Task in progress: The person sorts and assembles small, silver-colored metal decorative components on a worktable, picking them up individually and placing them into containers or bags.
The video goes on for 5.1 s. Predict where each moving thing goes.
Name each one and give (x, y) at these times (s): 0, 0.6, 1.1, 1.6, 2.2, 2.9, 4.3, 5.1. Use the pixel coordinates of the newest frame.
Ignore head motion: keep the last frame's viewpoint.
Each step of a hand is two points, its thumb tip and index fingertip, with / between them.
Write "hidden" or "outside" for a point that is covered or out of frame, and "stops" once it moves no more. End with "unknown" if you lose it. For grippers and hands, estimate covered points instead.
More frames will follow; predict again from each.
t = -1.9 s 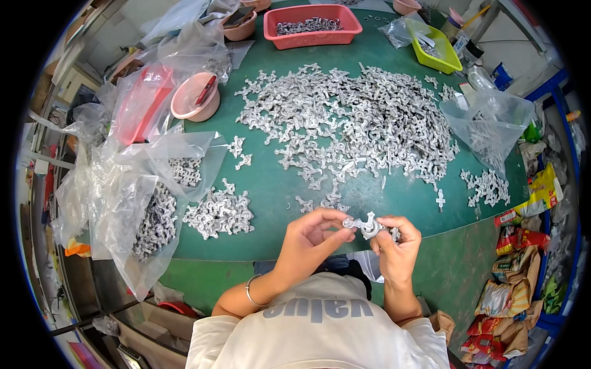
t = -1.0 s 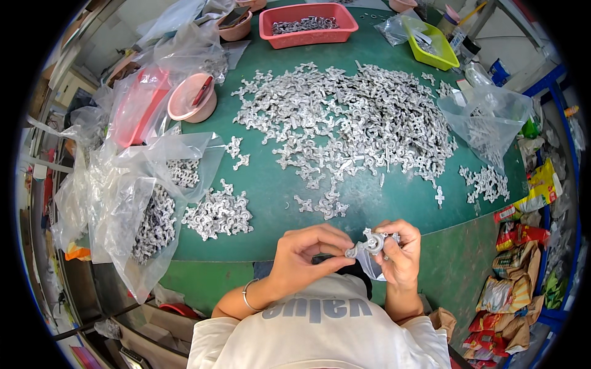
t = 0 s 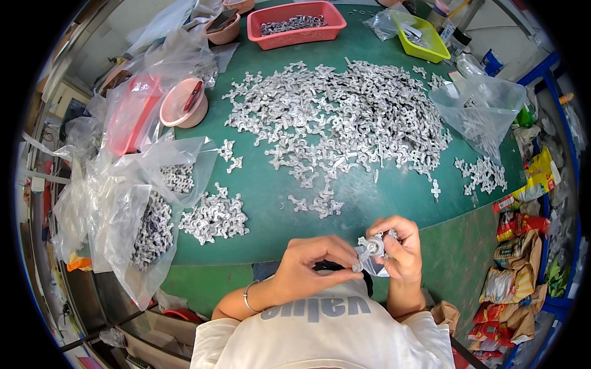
silver cross-shaped metal ornament: (370, 249) (372, 253) (366, 239) (222, 212) hidden hidden hidden hidden
silver cross-shaped metal ornament: (332, 207) (332, 207) (332, 207) (332, 207) (346, 215) (357, 241) (367, 261) (377, 263)
handful of small silver metal pieces: (392, 235) (392, 238) (387, 244) (357, 216) (375, 228) (389, 236) (391, 243) hidden
left hand: (354, 275)/(353, 261) (356, 278)/(355, 268) (342, 246)/(344, 247) (231, 208)/(227, 209) (312, 232)/(308, 207) (334, 246)/(339, 248) (356, 288)/(356, 277) (364, 289)/(364, 279)
right hand: (386, 239)/(371, 232) (389, 243)/(373, 237) (381, 230)/(380, 234) (344, 217)/(348, 202) (352, 228)/(360, 209) (373, 232)/(366, 232) (374, 239)/(366, 243) (385, 240)/(374, 245)

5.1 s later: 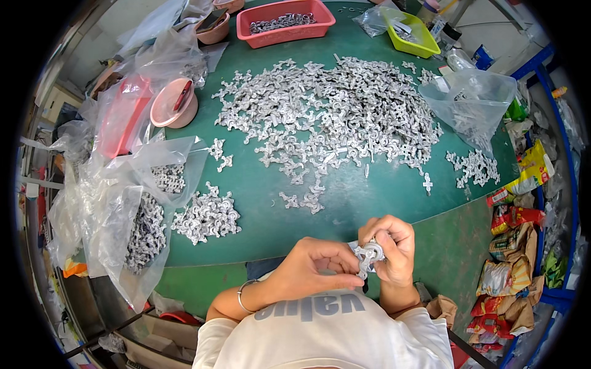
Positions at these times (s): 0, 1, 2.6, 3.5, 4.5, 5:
silver cross-shaped metal ornament: (289, 200) (322, 216) (340, 237) (371, 248) (399, 255) (405, 260)
handful of small silver metal pieces: hidden (356, 222) (363, 243) hidden hidden hidden
left hand: (357, 283)/(357, 273) (309, 222)/(322, 213) (321, 232)/(325, 244) (357, 233)/(362, 239) (378, 259)/(385, 255) (384, 271)/(391, 267)
right hand: (377, 233)/(366, 239) (336, 226)/(335, 215) (365, 225)/(357, 233) (397, 272)/(385, 243) (434, 241)/(401, 245) (438, 244)/(402, 251)

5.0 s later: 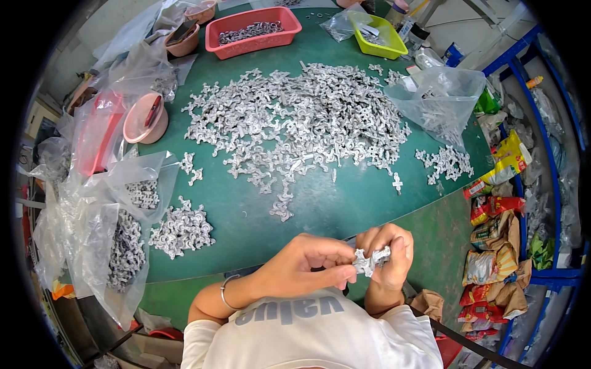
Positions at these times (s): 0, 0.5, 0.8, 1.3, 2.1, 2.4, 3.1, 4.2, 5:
silver cross-shaped metal ornament: (369, 261) (269, 215) (201, 215) hidden hidden hidden hidden hidden hidden
silver cross-shaped metal ornament: (281, 209) (281, 209) (281, 209) (277, 213) (310, 232) (312, 237) (316, 239) (213, 216) (213, 216)
silver cross-shaped metal ornament: hidden hidden hidden hidden (270, 219) (270, 219) (270, 219) (289, 219) (308, 243)
handful of small silver metal pieces: hidden (367, 227) (342, 218) (330, 218) (349, 234) (352, 237) (343, 246) (332, 223) (337, 237)
left hand: (352, 273)/(359, 269) (264, 221)/(266, 215) (205, 222)/(196, 212) (274, 210)/(272, 204) (295, 237)/(300, 218) (297, 245)/(299, 226) (299, 236)/(303, 243) (281, 227)/(283, 226) (292, 251)/(298, 253)
right hand: (405, 242)/(370, 251) (378, 208)/(360, 216) (328, 213)/(326, 211) (312, 222)/(310, 216) (325, 236)/(330, 224) (329, 238)/(332, 227) (342, 235)/(339, 244) (315, 222)/(312, 215) (320, 238)/(313, 230)

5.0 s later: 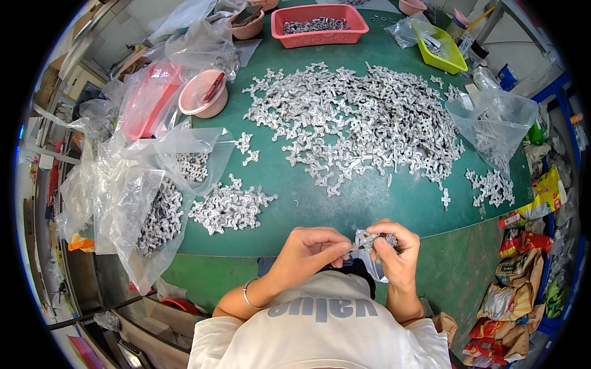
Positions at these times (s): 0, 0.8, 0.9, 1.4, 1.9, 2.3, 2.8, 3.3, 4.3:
silver cross-shaped metal ornament: (364, 242) (366, 244) (365, 246) (377, 253) (408, 247) (411, 251) (410, 246) (413, 255) (425, 269)
handful of small silver metal pieces: (390, 241) (396, 244) (396, 247) (407, 254) (427, 253) (431, 258) (432, 256) (433, 263) (448, 270)
left hand: (344, 248)/(348, 250) (342, 254)/(349, 242) (342, 258)/(348, 244) (355, 266)/(361, 252) (388, 265)/(391, 252) (393, 268)/(396, 253) (393, 263)/(401, 233) (396, 261)/(410, 240) (406, 277)/(416, 259)
right hand: (373, 239)/(368, 230) (379, 241)/(375, 236) (379, 245)/(375, 238) (386, 251)/(385, 239) (403, 252)/(414, 233) (407, 253)/(417, 239) (406, 250)/(415, 237) (406, 259)/(415, 245) (422, 274)/(428, 259)

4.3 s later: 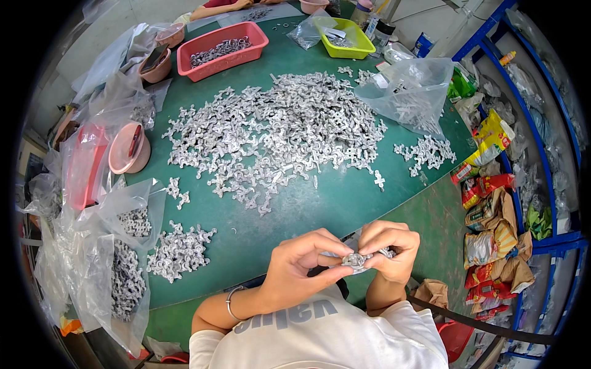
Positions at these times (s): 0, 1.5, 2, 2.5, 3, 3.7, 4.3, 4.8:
silver cross-shaped metal ornament: (356, 261) (352, 258) (347, 248) (336, 236) (343, 238) (337, 235) (344, 243) (338, 245)
handful of small silver metal pieces: (387, 252) (379, 245) (370, 238) (367, 240) (371, 236) (359, 248) (377, 253) (378, 259)
left hand: (346, 272)/(347, 253) (343, 271)/(344, 250) (336, 255)/(337, 233) (321, 237)/(326, 223) (329, 248)/(332, 230) (320, 231)/(327, 240) (323, 239)/(331, 232) (325, 253)/(336, 235)
right hand: (360, 264)/(362, 249) (362, 253)/(356, 248) (357, 244)/(346, 235) (343, 253)/(346, 230) (363, 236)/(354, 231) (359, 230)/(352, 239) (346, 252)/(356, 240) (342, 252)/(359, 245)

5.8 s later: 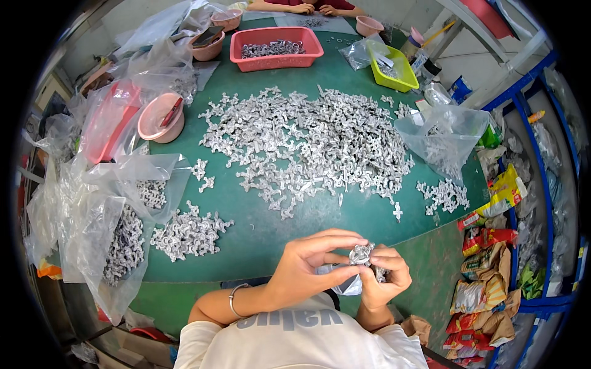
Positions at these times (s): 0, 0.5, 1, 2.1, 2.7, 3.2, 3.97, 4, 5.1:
silver cross-shaped metal ornament: (361, 255) (354, 249) (345, 237) (326, 167) (339, 65) (336, 46) (332, 63) (332, 63) (320, 57)
handful of small silver metal pieces: (380, 273) (375, 263) (362, 250) (339, 196) (343, 84) hidden hidden hidden hidden
left hand: (351, 269)/(362, 243) (344, 260)/(356, 236) (337, 248)/(349, 225) (321, 180)/(320, 156) (307, 190)/(308, 183) (313, 201)/(316, 196) (311, 203)/(314, 195) (312, 203)/(315, 195) (305, 236)/(303, 215)
right hand: (352, 264)/(372, 260) (347, 266)/(368, 253) (343, 250)/(348, 241) (335, 172)/(330, 173) (342, 67)/(341, 69) (337, 46)/(337, 50) (334, 65)/(334, 69) (336, 64)/(336, 68) (320, 57)/(324, 60)

